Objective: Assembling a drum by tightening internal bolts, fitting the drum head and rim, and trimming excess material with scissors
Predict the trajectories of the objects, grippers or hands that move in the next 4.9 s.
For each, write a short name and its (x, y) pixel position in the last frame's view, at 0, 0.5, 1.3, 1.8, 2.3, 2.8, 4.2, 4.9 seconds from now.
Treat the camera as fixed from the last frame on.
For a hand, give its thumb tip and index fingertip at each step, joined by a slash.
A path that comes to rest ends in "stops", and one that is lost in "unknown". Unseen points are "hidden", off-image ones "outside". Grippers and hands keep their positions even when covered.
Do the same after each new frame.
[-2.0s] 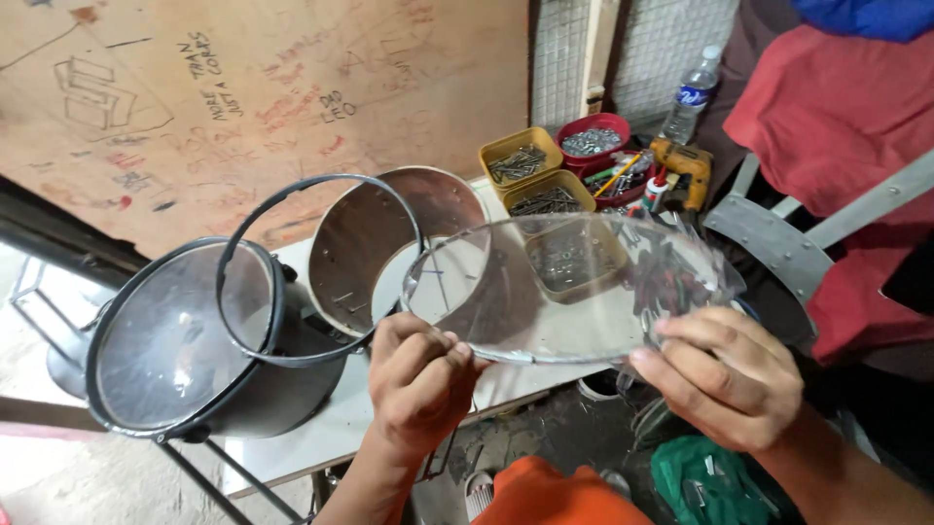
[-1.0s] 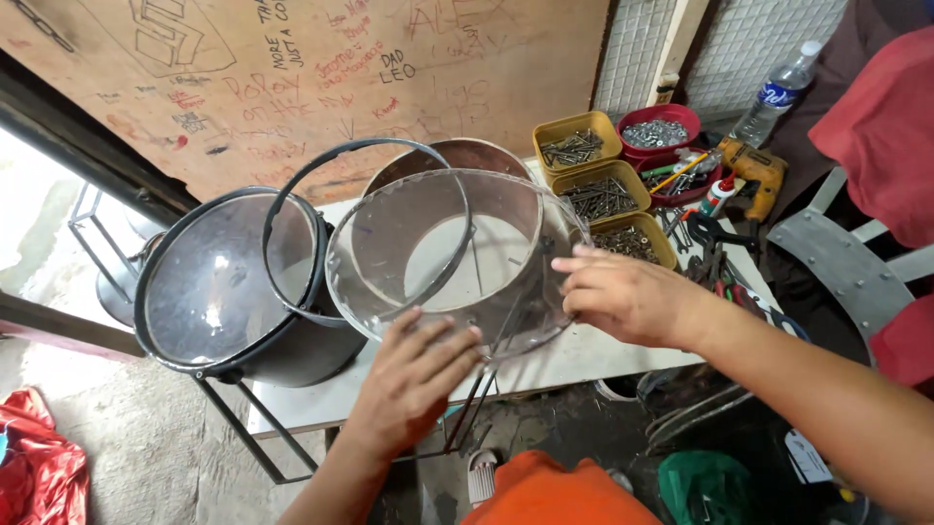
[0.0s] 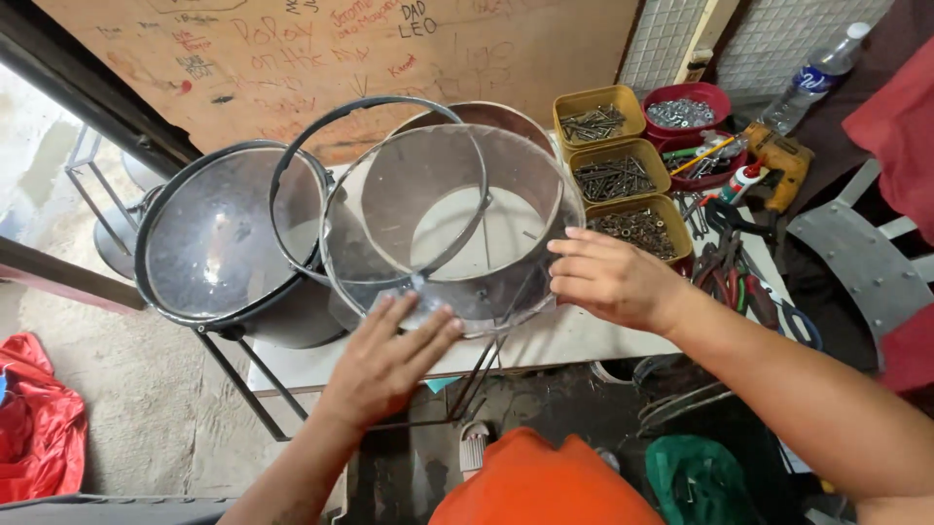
clear plastic drum head: (452, 230) (439, 221) (478, 217) (491, 226) (487, 229) (492, 218) (490, 224) (473, 245)
left hand: (424, 350)/(461, 326) (470, 338)/(488, 295) (438, 335)/(443, 290) (468, 355)/(508, 319) (396, 307)/(421, 289) (406, 333)/(412, 274) (496, 338)/(502, 309) (459, 355)/(492, 341)
right hand: (561, 294)/(552, 285) (522, 317)/(511, 305) (549, 301)/(543, 297) (552, 321)/(539, 291) (575, 303)/(577, 286) (569, 298)/(559, 294) (570, 298)/(562, 297) (604, 280)/(581, 256)

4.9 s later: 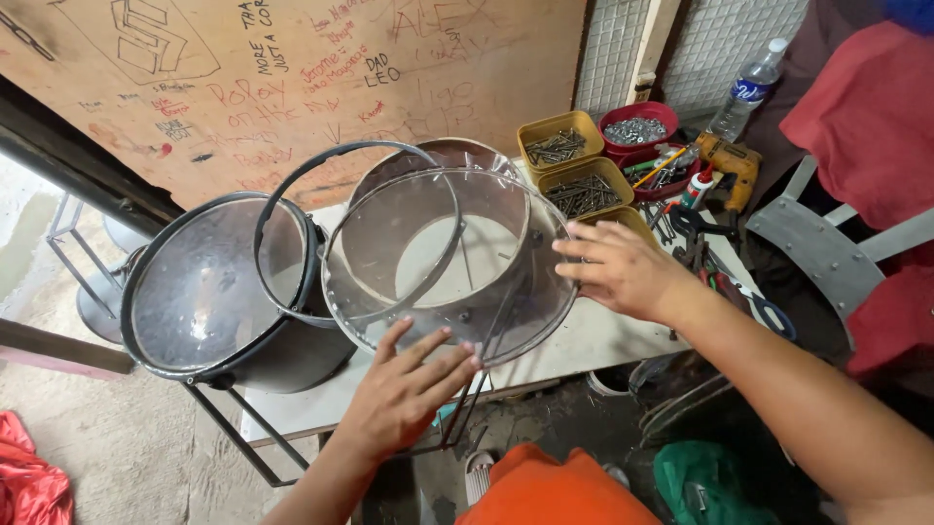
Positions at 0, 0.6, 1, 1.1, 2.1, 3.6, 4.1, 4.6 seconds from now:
clear plastic drum head: (451, 268) (465, 253) (463, 251) (463, 253) (468, 282) (432, 226) (430, 221) (435, 218)
blue-handled scissors: (759, 306) (759, 306) (759, 306) (759, 306) (759, 306) (759, 306) (753, 309) (782, 295)
left hand: (446, 374)/(476, 357) (390, 344)/(415, 338) (375, 339)/(394, 336) (380, 345)/(397, 339) (419, 392)/(429, 378) (355, 301)/(369, 284) (414, 307)/(419, 291) (558, 357)/(561, 336)
right hand: (579, 290)/(555, 269) (564, 301)/(545, 298) (559, 296)/(542, 295) (555, 301)/(543, 299) (589, 246)/(584, 243) (571, 226)/(575, 216) (751, 320)/(764, 340) (812, 328)/(804, 340)

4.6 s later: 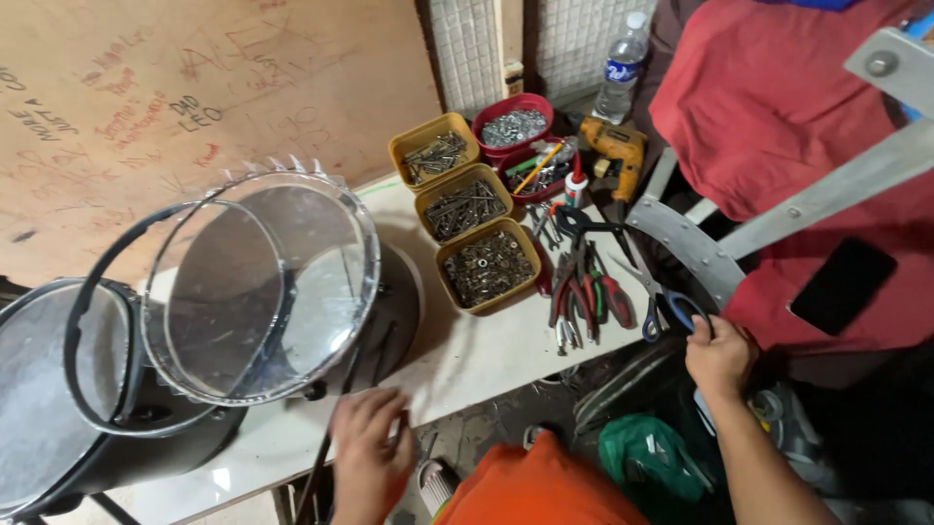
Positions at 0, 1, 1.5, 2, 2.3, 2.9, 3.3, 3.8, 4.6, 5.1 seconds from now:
clear plastic drum head: (260, 287) (260, 287) (260, 287) (260, 287) (265, 278) (254, 287) (251, 288) (240, 292) (235, 294) (246, 288)
blue-handled scissors: (660, 295) (286, 465) outside outside outside (117, 466) (106, 460) (91, 458) (92, 456) (103, 452)
left hand: (408, 423)/(408, 400) (343, 494)/(383, 457) outside outside outside/(161, 491) (168, 477)/(177, 444) (161, 468)/(166, 453) (150, 446)/(146, 451) (151, 439)/(150, 443) (153, 443)/(162, 435)
right hand: (699, 317)/(695, 330) (418, 444)/(409, 439) (304, 508)/(308, 495) (333, 384)/(323, 354) (326, 382)/(322, 354) (303, 375)/(309, 375) (291, 386)/(297, 381) (279, 389)/(288, 388) (272, 391)/(282, 393) (290, 387)/(297, 387)

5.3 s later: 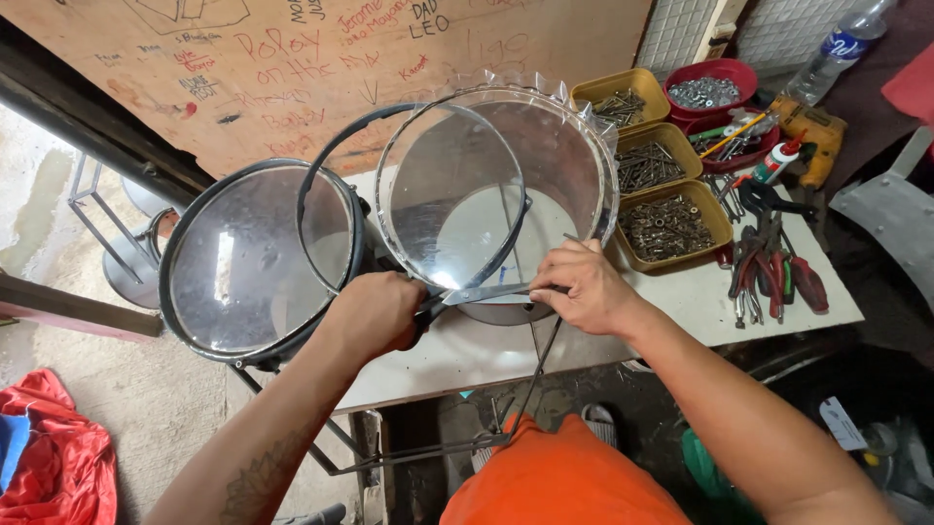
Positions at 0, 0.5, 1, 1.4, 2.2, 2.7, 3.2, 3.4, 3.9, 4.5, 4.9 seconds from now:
blue-handled scissors: (452, 298) (453, 299) (461, 300) (462, 302) (469, 302) (466, 304) (475, 303) (470, 304) (477, 303) (468, 303) (467, 300)
left hand: (412, 324)/(406, 309) (411, 322)/(405, 313) (414, 322)/(415, 317) (418, 326)/(420, 319) (423, 331)/(425, 319) (419, 327)/(423, 318) (430, 327)/(434, 316) (428, 328)/(433, 317) (434, 336)/(437, 317) (425, 321)/(429, 314) (424, 327)/(426, 318)
right hand: (530, 294)/(536, 296) (529, 295)/(539, 298) (526, 293)/(535, 297) (526, 291)/(533, 296) (544, 291)/(543, 284) (532, 298)/(533, 289) (517, 293)/(525, 294) (513, 294)/(522, 296) (504, 297)/(512, 296) (498, 296)/(513, 295) (502, 288)/(513, 290)

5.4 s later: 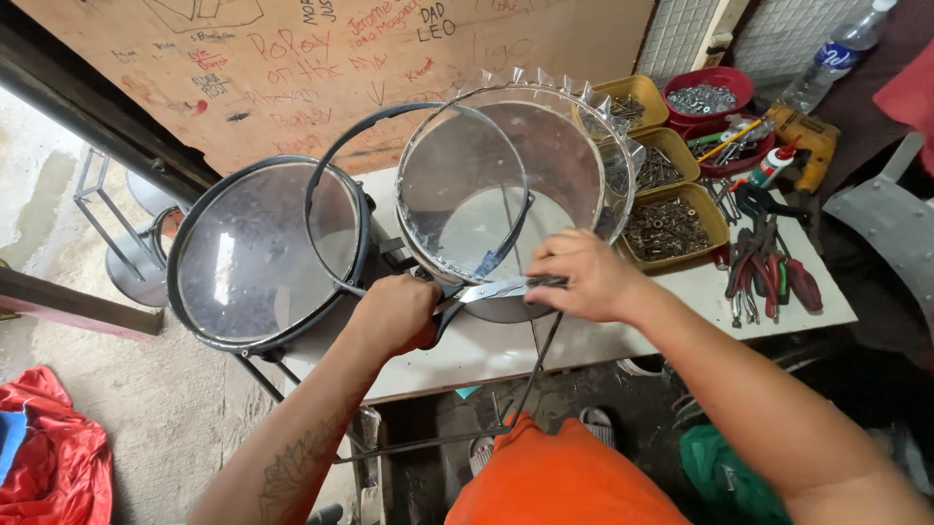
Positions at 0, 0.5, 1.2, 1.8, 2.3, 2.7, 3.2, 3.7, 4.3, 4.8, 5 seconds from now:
blue-handled scissors: (467, 295) (462, 293) (470, 293) (445, 296) (446, 297) (453, 295) stops
left hand: (418, 320)/(420, 314) (415, 311)/(419, 309) (423, 319)/(427, 305) (401, 323)/(402, 314) (400, 323)/(403, 317) (405, 320)/(413, 311) (407, 321)/(413, 316) (425, 316)/(425, 316) (421, 330)/(421, 324) (409, 332)/(412, 326) (408, 336)/(411, 332)
right hand: (527, 294)/(526, 280) (511, 274)/(516, 272) (498, 271)/(503, 271) (471, 267)/(477, 269) (488, 285)/(496, 284) (484, 284)/(494, 283) (478, 278)/(490, 279) (474, 271)/(483, 272) (507, 234)/(507, 235) (626, 237)/(644, 200) (584, 243)/(581, 222)

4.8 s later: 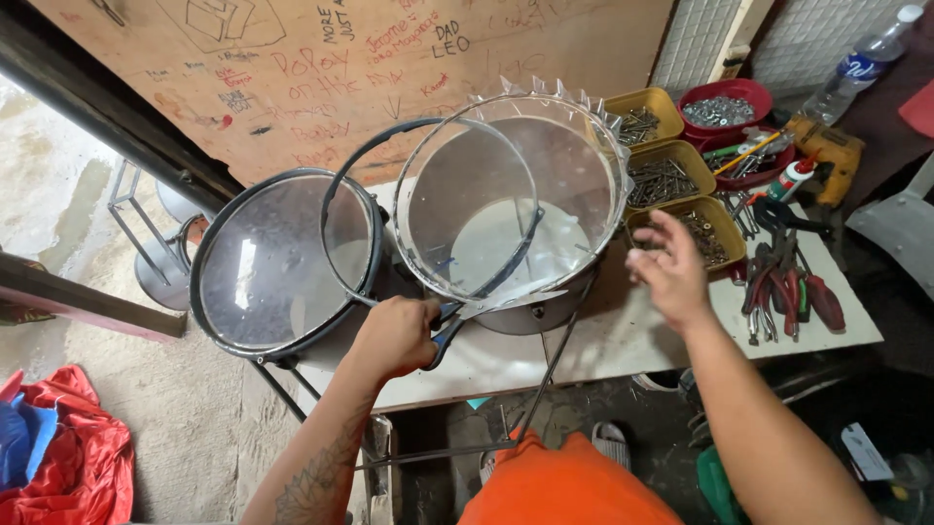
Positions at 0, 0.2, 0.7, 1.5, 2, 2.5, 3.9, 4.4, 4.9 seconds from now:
left hand: (418, 342)/(421, 336) (417, 346)/(419, 341) (416, 344)/(424, 333) (405, 349)/(421, 332) (409, 344)/(413, 336) (419, 352)/(429, 335) (411, 330)/(408, 321) (403, 330)/(407, 328) (418, 330)/(425, 324)
right hand: (636, 252)/(654, 214) (592, 258)/(590, 237) (566, 266)/(572, 263) (564, 257)/(565, 246) (485, 297)/(487, 295) (485, 288)/(486, 290) (478, 288)/(479, 277) (490, 284)/(490, 286) (489, 283)/(489, 285)

